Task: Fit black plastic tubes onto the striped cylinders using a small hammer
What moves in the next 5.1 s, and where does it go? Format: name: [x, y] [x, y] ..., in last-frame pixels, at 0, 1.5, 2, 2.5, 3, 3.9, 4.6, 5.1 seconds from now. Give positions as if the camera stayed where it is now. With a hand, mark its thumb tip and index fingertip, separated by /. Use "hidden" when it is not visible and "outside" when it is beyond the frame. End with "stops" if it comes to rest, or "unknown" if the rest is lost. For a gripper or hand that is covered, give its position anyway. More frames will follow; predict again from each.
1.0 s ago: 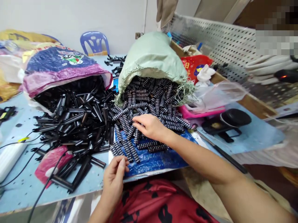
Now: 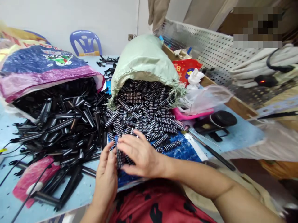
black-and-white striped cylinder: [120, 157] [159, 163] [153, 165] [152, 162] [149, 169] [144, 171] [144, 178] [127, 177]
left hand: [115, 153]/[114, 146] [168, 160]/[162, 157] [161, 156]/[155, 149] [159, 153]/[155, 151] [155, 161]/[152, 164] [148, 168]/[148, 168] [147, 167]/[146, 169] [107, 175]/[105, 168]
right hand: [123, 160]/[118, 142] [170, 150]/[162, 149] [178, 138]/[176, 137] [182, 139]/[175, 136] [158, 153]/[150, 150] [150, 159]/[148, 158] [148, 171]/[145, 160] [132, 189]/[125, 163]

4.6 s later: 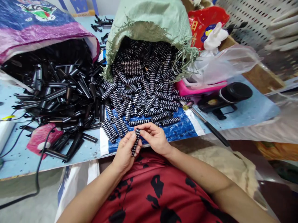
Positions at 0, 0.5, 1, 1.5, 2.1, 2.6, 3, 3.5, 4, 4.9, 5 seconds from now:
black-and-white striped cylinder: [136, 142] [120, 142] [123, 134] [125, 127] [125, 127] hidden hidden hidden hidden hidden hidden
black-and-white striped cylinder: hidden hidden hidden hidden [120, 75] [117, 125] [128, 128] [148, 133] [158, 131] [147, 131] [151, 133]
left hand: [138, 133]/[138, 136] [101, 138]/[100, 134] [100, 141]/[103, 134] [102, 143]/[101, 134] [105, 135]/[108, 131] [113, 117]/[110, 113] [132, 118]/[127, 114] [155, 123]/[151, 122] [165, 128]/[161, 128] [153, 123]/[148, 119] [153, 125]/[149, 121]
right hand: [139, 137]/[138, 128] [124, 151]/[118, 130] [107, 143]/[101, 130] [126, 75]/[127, 74] [127, 80]/[125, 75] [125, 141]/[125, 133] [184, 112]/[180, 113] [178, 111]/[176, 109] [171, 120]/[163, 120] [171, 104]/[169, 98] [166, 96]/[165, 89]

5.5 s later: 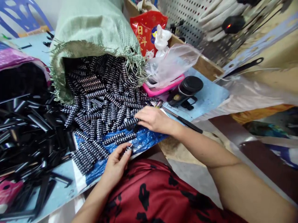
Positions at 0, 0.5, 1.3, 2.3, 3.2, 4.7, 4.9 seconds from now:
black-and-white striped cylinder: [125, 153] [118, 147] [124, 154] [69, 171] [86, 167] hidden hidden
left hand: [132, 149]/[131, 145] [123, 139]/[122, 136] [125, 147]/[127, 145] [65, 162]/[64, 151] [81, 158]/[85, 146] [98, 165]/[103, 160] [93, 168]/[99, 163]
right hand: [135, 121]/[133, 117] [139, 128]/[136, 128] [129, 136]/[129, 136] [121, 147]/[120, 145] [117, 82]/[116, 74] [127, 147]/[129, 138] [128, 153]/[126, 147]

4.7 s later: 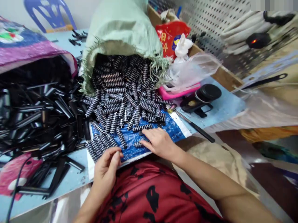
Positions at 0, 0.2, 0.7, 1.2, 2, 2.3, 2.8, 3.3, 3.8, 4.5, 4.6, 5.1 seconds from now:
black-and-white striped cylinder: hidden hidden hidden hidden [103, 139] [98, 147] [120, 148] [123, 153] [134, 155] [141, 162] [144, 159] [134, 158]
left hand: [117, 153]/[119, 151] [112, 155]/[115, 153] [89, 142]/[94, 139] [98, 138]/[99, 133] [106, 144]/[92, 133] [95, 138]/[96, 132] [124, 137]/[123, 135] [126, 139]/[127, 142] [138, 144]/[137, 145] [139, 156]/[135, 147] [149, 169]/[148, 157] [136, 151]/[139, 150]
right hand: [141, 143]/[143, 135] [142, 149]/[140, 143] [129, 101]/[131, 96] [105, 88]/[97, 81] [105, 132]/[106, 125] [141, 136]/[138, 130] [151, 131]/[148, 124] [142, 138]/[141, 137] [143, 135]/[139, 132] [157, 177]/[150, 172] [164, 173]/[155, 170] [140, 142]/[136, 139]

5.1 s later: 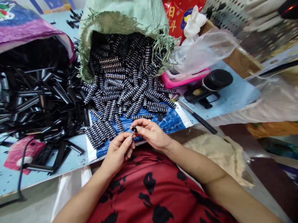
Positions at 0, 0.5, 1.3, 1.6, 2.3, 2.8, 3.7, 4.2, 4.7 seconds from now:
black-and-white striped cylinder: [129, 144] [128, 144] [123, 139] [127, 140] [133, 144] [131, 143] [123, 149] [113, 154] [108, 154]
left hand: [131, 137]/[134, 137] [131, 138]/[134, 138] [124, 131]/[126, 128] [129, 129]/[131, 128] [137, 134]/[138, 132] [135, 136]/[132, 128] [124, 143]/[126, 140] [114, 144]/[117, 137] [58, 157]/[57, 158]
right hand: [135, 128]/[132, 126] [136, 130]/[133, 127] [149, 123]/[144, 120] [149, 121]/[145, 118] [141, 127]/[138, 124] [139, 136]/[135, 130] [126, 141]/[124, 136] [116, 168]/[104, 141] [115, 173]/[103, 141]

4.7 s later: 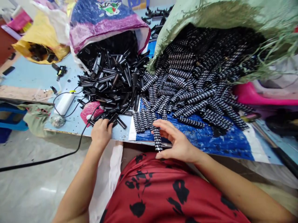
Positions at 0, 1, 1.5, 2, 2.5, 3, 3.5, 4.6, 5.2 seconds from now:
small hammer with black handle: [275, 147] [275, 147] [275, 147] [275, 147] [275, 147] [275, 147] [275, 147] [275, 147] [275, 139]
black-and-white striped cylinder: [157, 139] [159, 136] [156, 137] [152, 134] [174, 129] [177, 133] [160, 135] [171, 146] [155, 135]
black plastic tube: hidden [117, 130] [134, 138] [143, 140] [121, 134] [116, 133] [145, 133] [167, 145] [152, 134]
left hand: [109, 122]/[108, 122] [118, 128]/[112, 127] [136, 129]/[136, 133] [155, 139]/[150, 142] [130, 130]/[130, 133] [119, 120]/[119, 121] [162, 134]/[156, 129] [171, 135]/[164, 131] [160, 131]/[148, 126]
right hand: [159, 158]/[156, 125] [156, 155]/[156, 125] [153, 150]/[153, 127] [152, 155]/[150, 124] [173, 117]/[168, 114] [176, 119]/[169, 120] [162, 128]/[156, 118] [166, 162]/[175, 132] [281, 142]/[279, 137]

